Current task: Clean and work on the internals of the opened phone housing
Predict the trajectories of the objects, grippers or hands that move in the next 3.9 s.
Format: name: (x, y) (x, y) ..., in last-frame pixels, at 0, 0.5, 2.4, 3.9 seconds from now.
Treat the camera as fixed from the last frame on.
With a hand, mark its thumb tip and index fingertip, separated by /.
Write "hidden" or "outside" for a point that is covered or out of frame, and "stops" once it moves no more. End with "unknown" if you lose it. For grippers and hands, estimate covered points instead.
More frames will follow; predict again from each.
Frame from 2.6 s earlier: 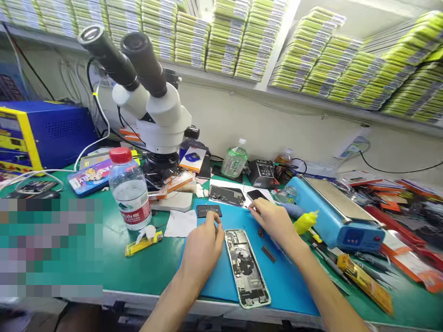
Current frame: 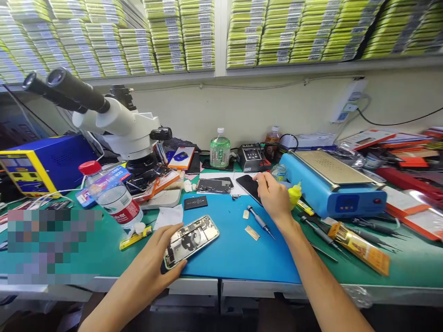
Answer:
opened phone housing: (191, 241) (190, 227) (192, 214) (191, 210)
yellow squeeze bottle: (294, 196) (294, 196) (292, 195) (209, 237)
left hand: (178, 256)/(184, 226) (183, 226)/(170, 194) (184, 215)/(190, 202) (179, 214)/(190, 202)
right hand: (255, 176)/(256, 178) (320, 241)/(311, 236) (287, 196)/(296, 191) (209, 241)/(203, 231)

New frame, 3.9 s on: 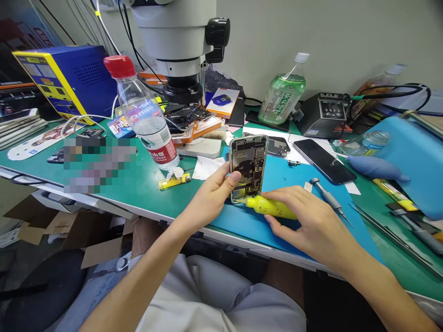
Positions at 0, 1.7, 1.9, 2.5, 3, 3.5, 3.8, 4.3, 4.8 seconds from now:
opened phone housing: (248, 169) (246, 175) (242, 174) (218, 156) (162, 149) (232, 159) (240, 163) (232, 161) (228, 159)
yellow squeeze bottle: (271, 207) hidden outside (408, 204) stops
white cleaning wipe: (206, 168) (206, 168) (206, 168) (210, 168) (214, 169) (282, 199) (255, 200) (247, 191) (243, 186)
left hand: (242, 170)/(251, 158) (246, 179)/(247, 169) (240, 178)/(239, 166) (211, 156)/(218, 148) (153, 154)/(165, 147) (232, 156)/(235, 151) (241, 164)/(246, 158) (233, 164)/(239, 157) (229, 161)/(236, 156)

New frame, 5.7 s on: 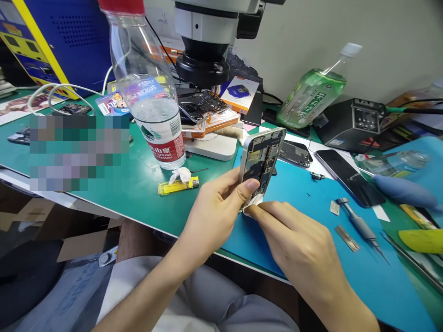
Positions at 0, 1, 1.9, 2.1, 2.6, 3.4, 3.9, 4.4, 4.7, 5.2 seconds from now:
opened phone housing: (260, 168) (259, 169) (260, 172) (260, 173) (244, 174) (238, 174) (239, 178) (240, 174) stops
white cleaning wipe: (253, 203) (262, 207) (255, 212) (252, 213) (254, 211) (250, 212) (245, 219) (245, 227) (239, 230) (241, 232)
left hand: (263, 178)/(272, 166) (261, 178)/(271, 173) (262, 179)/(268, 170) (264, 179)/(267, 170) (250, 190)/(249, 187) (253, 191)/(248, 184) (247, 190)/(244, 183) (246, 191)/(242, 187) (246, 189)/(240, 192) (248, 190)/(243, 187)
right hand: (262, 214)/(247, 208) (264, 215)/(249, 209) (259, 218)/(243, 214) (260, 218)/(242, 211) (260, 224)/(243, 217) (250, 218)/(234, 213) (247, 224)/(232, 216) (246, 223)/(231, 216) (243, 217)/(229, 213) (246, 222)/(235, 220)

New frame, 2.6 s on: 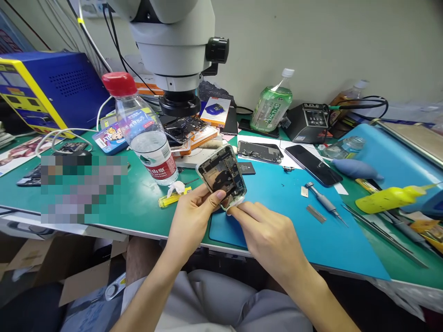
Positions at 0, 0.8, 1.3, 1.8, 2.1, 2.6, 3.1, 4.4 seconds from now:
opened phone housing: (222, 178) (217, 179) (219, 181) (220, 178) (220, 179) (222, 179) (225, 177) (235, 178)
white cleaning wipe: (235, 204) (232, 205) (229, 211) (230, 218) (225, 220) (227, 221) (234, 217) (276, 209)
left hand: (227, 188)/(229, 187) (228, 188)/(227, 185) (224, 189)/(225, 185) (224, 190)/(224, 188) (224, 188)/(223, 192) (225, 189)/(225, 188) (231, 185)/(231, 181) (235, 183)/(232, 169)
right hand: (242, 214)/(230, 212) (235, 211)/(223, 210) (233, 216)/(222, 213) (233, 216)/(220, 213) (229, 211)/(218, 210) (233, 215)/(224, 216) (242, 213)/(232, 215) (286, 207)/(288, 210)

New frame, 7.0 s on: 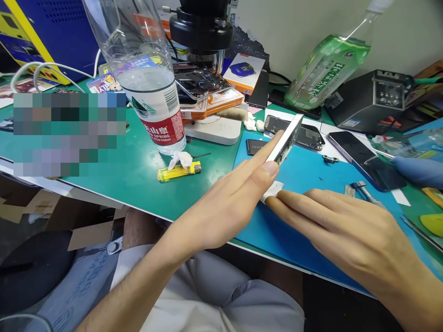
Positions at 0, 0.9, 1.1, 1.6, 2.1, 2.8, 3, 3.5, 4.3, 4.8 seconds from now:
opened phone housing: (280, 155) (280, 154) (278, 158) (278, 161) (283, 166) (265, 170) (269, 172) (268, 172) (266, 171) (265, 174)
white cleaning wipe: (273, 191) (270, 193) (270, 193) (269, 196) (258, 209) (255, 217) (255, 218) (255, 229) (255, 237) (243, 239)
left hand: (280, 159)/(295, 128) (278, 161)/(299, 134) (279, 161)/(296, 130) (283, 160)/(295, 135) (284, 163)/(289, 135) (255, 179)/(257, 150) (254, 185)/(262, 153) (254, 185)/(262, 152) (251, 183)/(259, 155) (253, 187)/(259, 157)
right hand: (302, 210)/(274, 201) (295, 205)/(269, 200) (289, 208)/(269, 201) (284, 216)/(265, 209) (278, 213)/(254, 217) (272, 223)/(252, 229) (270, 223)/(253, 232) (267, 227)/(255, 241) (263, 229)/(248, 241) (263, 235)/(248, 247)

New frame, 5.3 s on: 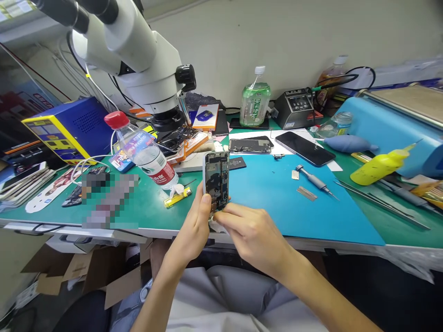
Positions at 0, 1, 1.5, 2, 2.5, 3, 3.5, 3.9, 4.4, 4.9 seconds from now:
opened phone housing: (217, 183) (204, 181) (208, 182) (215, 180) (211, 181) (226, 178) (222, 178) stops
white cleaning wipe: (217, 225) (296, 203) (291, 199) (287, 197) (276, 196) (236, 199) (229, 205) (228, 206) (216, 210) (218, 214)
left hand: (206, 192)/(210, 178) (190, 181)/(204, 171) (196, 184)/(211, 172) (204, 191)/(211, 179) (204, 190)/(212, 194) (224, 185)/(231, 184) (222, 185)/(229, 188) (221, 184)/(229, 180) (221, 183)/(229, 181) (222, 186)/(230, 184)
right hand: (226, 218)/(220, 231) (292, 187)/(293, 197) unknown

